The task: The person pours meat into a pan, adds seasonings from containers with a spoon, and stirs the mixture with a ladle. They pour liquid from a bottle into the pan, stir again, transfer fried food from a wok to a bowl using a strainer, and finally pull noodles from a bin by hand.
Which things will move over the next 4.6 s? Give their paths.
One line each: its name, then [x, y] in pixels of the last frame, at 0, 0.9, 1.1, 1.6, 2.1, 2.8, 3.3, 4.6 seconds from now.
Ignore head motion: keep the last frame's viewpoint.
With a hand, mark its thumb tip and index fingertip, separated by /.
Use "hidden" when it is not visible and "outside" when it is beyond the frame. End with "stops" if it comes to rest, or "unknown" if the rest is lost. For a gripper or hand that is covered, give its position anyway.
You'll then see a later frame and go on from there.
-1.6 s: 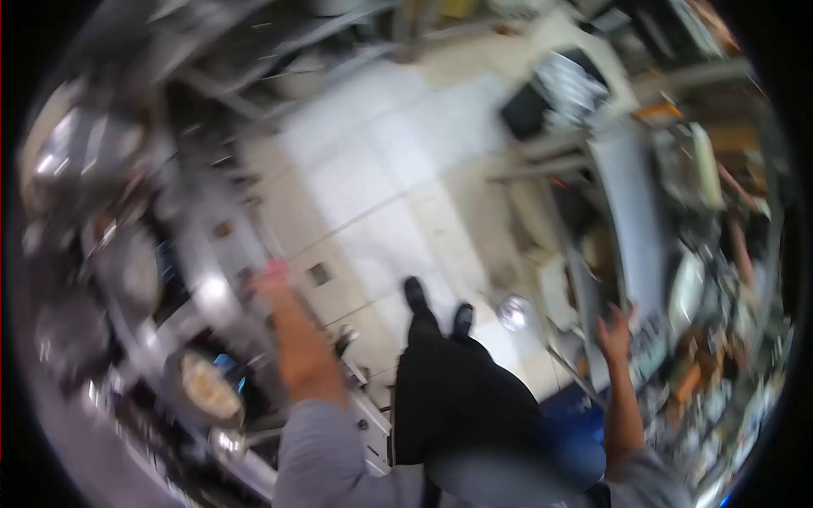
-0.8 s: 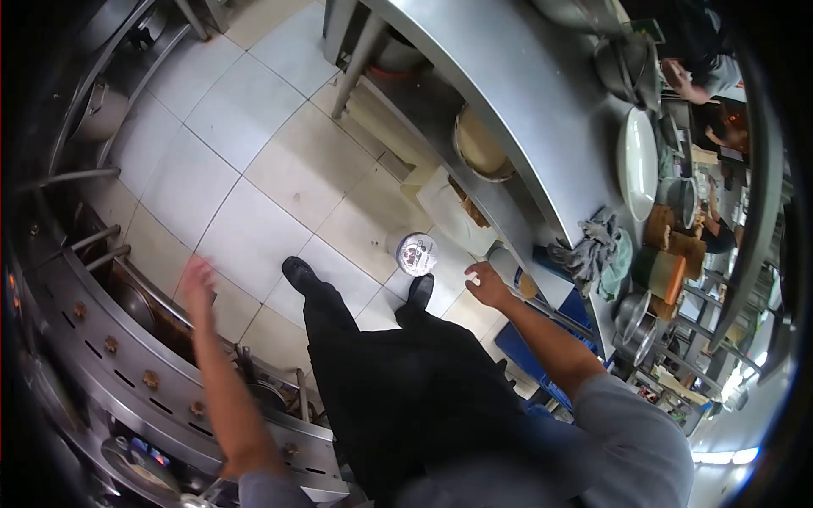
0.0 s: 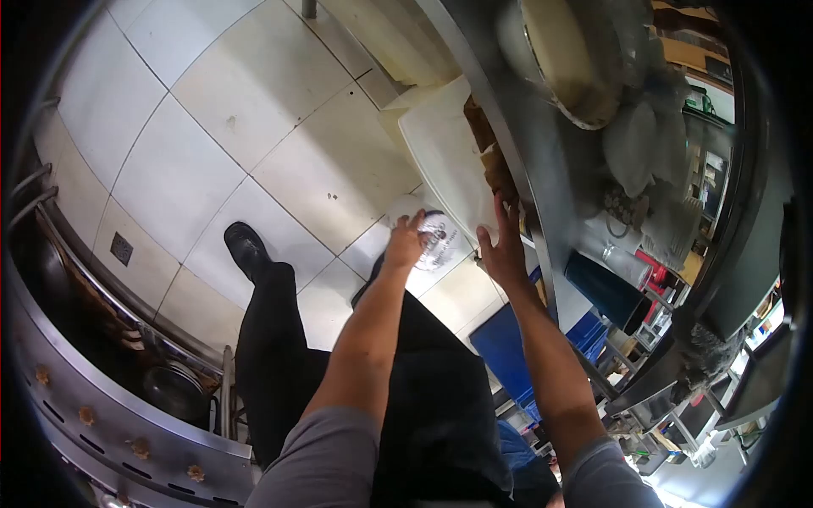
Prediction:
small round tub with printed lid: [432, 239] [472, 262] stops
translucent plastic noodle bin: [426, 163] [391, 217] [378, 222] [390, 214] stops
white plastic bin lid: [455, 155] [459, 159] [468, 155] [470, 166] stops
bundle of dried rice noodles: hidden [396, 238] [396, 238] [396, 238] [396, 238] [424, 270] [442, 295] [450, 312]
left hand: [429, 235]/[423, 209] [333, 242]/[351, 230] [330, 264]/[334, 253] [314, 250]/[312, 236] [389, 211]/[377, 179] [404, 231]/[387, 228] [371, 280]/[362, 263] [394, 219]/[386, 206]
right hand: [483, 230]/[501, 194] [480, 206]/[512, 191] [491, 200]/[513, 190] [452, 254]/[466, 235] [423, 231]/[431, 229] [430, 245]/[412, 242] [426, 299]/[418, 281] [438, 312]/[433, 293]

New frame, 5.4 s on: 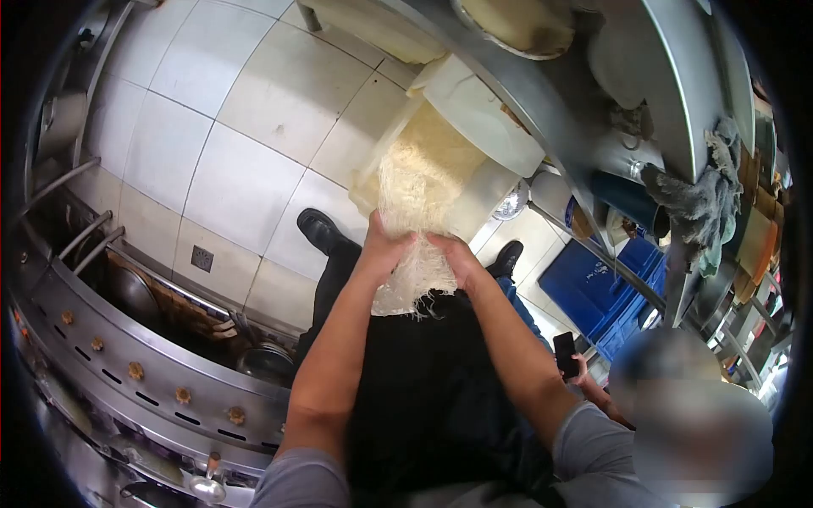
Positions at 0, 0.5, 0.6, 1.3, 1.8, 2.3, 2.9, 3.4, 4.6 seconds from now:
bundle of dried rice noodles: [414, 241] [391, 233] [389, 233] [366, 236] [348, 244] [354, 228] [380, 215] [401, 220] [458, 229]
left hand: [414, 231]/[394, 209] [408, 231]/[399, 211] [414, 229]/[403, 211] [404, 259]/[389, 229] [392, 274]/[381, 244] [402, 258]/[390, 226] [403, 256]/[396, 228] [403, 261]/[396, 229] [405, 264]/[401, 244]
right hand: [430, 236]/[423, 238] [450, 208]/[451, 201] [448, 207]/[449, 198] [459, 159]/[483, 143] [445, 149]/[458, 131] [440, 142]/[459, 115] [446, 165]/[449, 135] [463, 178]/[477, 159] [435, 217]/[439, 186]

